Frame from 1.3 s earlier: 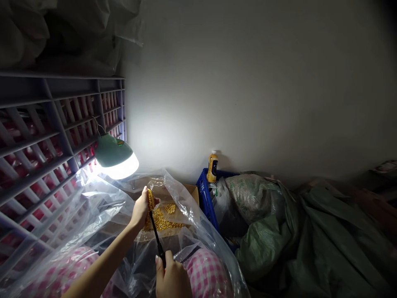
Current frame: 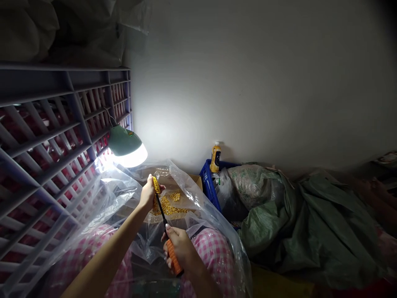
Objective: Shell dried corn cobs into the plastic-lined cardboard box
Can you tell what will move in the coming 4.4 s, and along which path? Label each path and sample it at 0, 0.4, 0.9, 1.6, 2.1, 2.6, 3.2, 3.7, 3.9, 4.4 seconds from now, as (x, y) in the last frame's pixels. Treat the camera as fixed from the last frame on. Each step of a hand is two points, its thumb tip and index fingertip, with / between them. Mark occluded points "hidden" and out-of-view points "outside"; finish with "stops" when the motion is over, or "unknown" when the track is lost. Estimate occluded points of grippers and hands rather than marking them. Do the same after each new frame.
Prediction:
orange-handled screwdriver: (167, 229) (168, 223) (167, 223) (165, 223) (165, 218) (164, 227) (175, 233) (174, 232) stops
left hand: (152, 175)/(161, 184) (151, 176)/(160, 184) (151, 176)/(160, 184) (151, 176)/(160, 185) (152, 174)/(159, 181) (153, 177)/(161, 180) (159, 173)/(163, 176) (158, 172)/(162, 178) (159, 172)/(163, 178) (156, 171)/(164, 180)
right hand: (168, 222)/(163, 239) (168, 228)/(166, 236) (167, 226)/(166, 233) (165, 220)/(161, 233) (164, 219)/(162, 230) (173, 220)/(162, 230) (175, 235)/(176, 252) (173, 234)/(172, 251) (170, 233)/(168, 251) (172, 234)/(169, 250)

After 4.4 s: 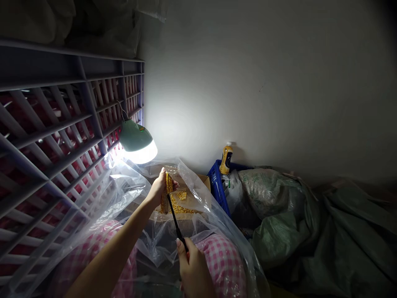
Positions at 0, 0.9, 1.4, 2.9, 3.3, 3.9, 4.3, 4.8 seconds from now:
orange-handled screwdriver: (179, 234) (175, 230) (174, 230) (170, 223) (170, 221) (175, 221) (176, 222) (180, 218)
left hand: (165, 169)/(173, 179) (162, 173)/(169, 182) (160, 173)/(169, 181) (157, 173)/(166, 180) (158, 173)/(167, 181) (160, 170)/(169, 178) (166, 169)/(171, 176) (183, 181)/(176, 178)
right hand: (179, 238)/(176, 255) (175, 230)/(171, 245) (174, 227)/(170, 241) (171, 223)/(166, 235) (171, 226)/(170, 231) (174, 223)/(171, 237) (176, 223)/(172, 237) (181, 223)/(175, 229)

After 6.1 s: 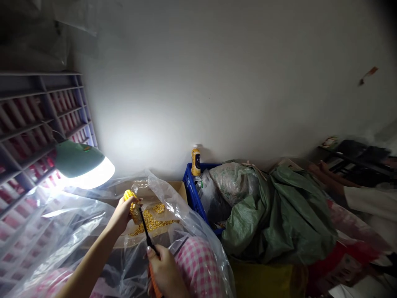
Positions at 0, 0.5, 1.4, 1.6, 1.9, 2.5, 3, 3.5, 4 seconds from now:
dried yellow corn cob: (133, 205) (132, 207) (131, 206) (130, 207) (131, 206) (131, 208) (130, 208) (128, 198) (130, 201)
orange-handled screwdriver: (150, 243) (152, 250) (150, 250) (150, 251) (150, 250) (150, 250) (149, 251) (149, 247) (144, 249)
left hand: (139, 200)/(136, 195) (135, 202)/(134, 195) (131, 201)/(131, 197) (131, 202)/(131, 197) (132, 201)/(132, 197) (131, 202)/(131, 197) (130, 202)/(129, 198) (131, 197)/(131, 185) (126, 188)/(132, 186)
right hand: (150, 247)/(145, 258) (150, 246)/(145, 259) (146, 250)/(144, 263) (147, 249)/(144, 263) (147, 248)/(145, 262) (146, 250)/(144, 264) (146, 250)/(144, 263) (148, 248)/(144, 260) (142, 254)/(140, 267)

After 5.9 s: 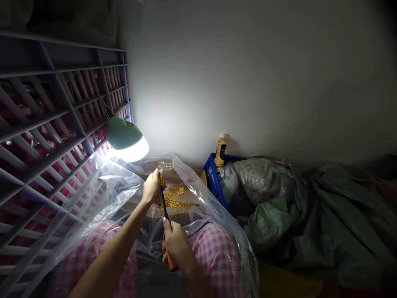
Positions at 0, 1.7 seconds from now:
orange-handled screwdriver: (167, 219) (169, 207)
right hand: (165, 219)/(162, 232) (166, 209)/(165, 217)

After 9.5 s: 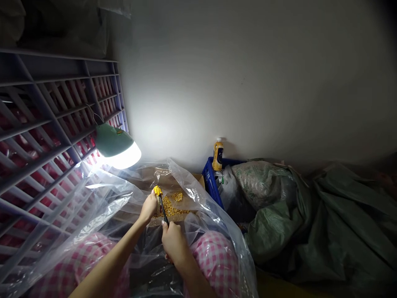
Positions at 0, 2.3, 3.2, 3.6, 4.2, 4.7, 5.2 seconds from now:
dried yellow corn cob: (158, 195) (159, 199) (155, 197) (157, 196) (158, 196) (166, 204) (166, 208)
orange-handled screwdriver: (166, 220) (176, 218) (178, 221) (180, 219) (177, 217) (191, 209) (195, 211)
left hand: (154, 190)/(160, 197) (156, 185)/(164, 199) (152, 184)/(162, 194) (153, 183)/(162, 196) (153, 184)/(163, 195) (160, 191)/(174, 201) (163, 194)/(173, 201)
right hand: (163, 223)/(162, 231) (173, 215)/(174, 229) (179, 208)/(174, 223) (184, 204)/(175, 221) (172, 215)/(172, 220) (181, 208)/(180, 207) (184, 210)/(180, 211)

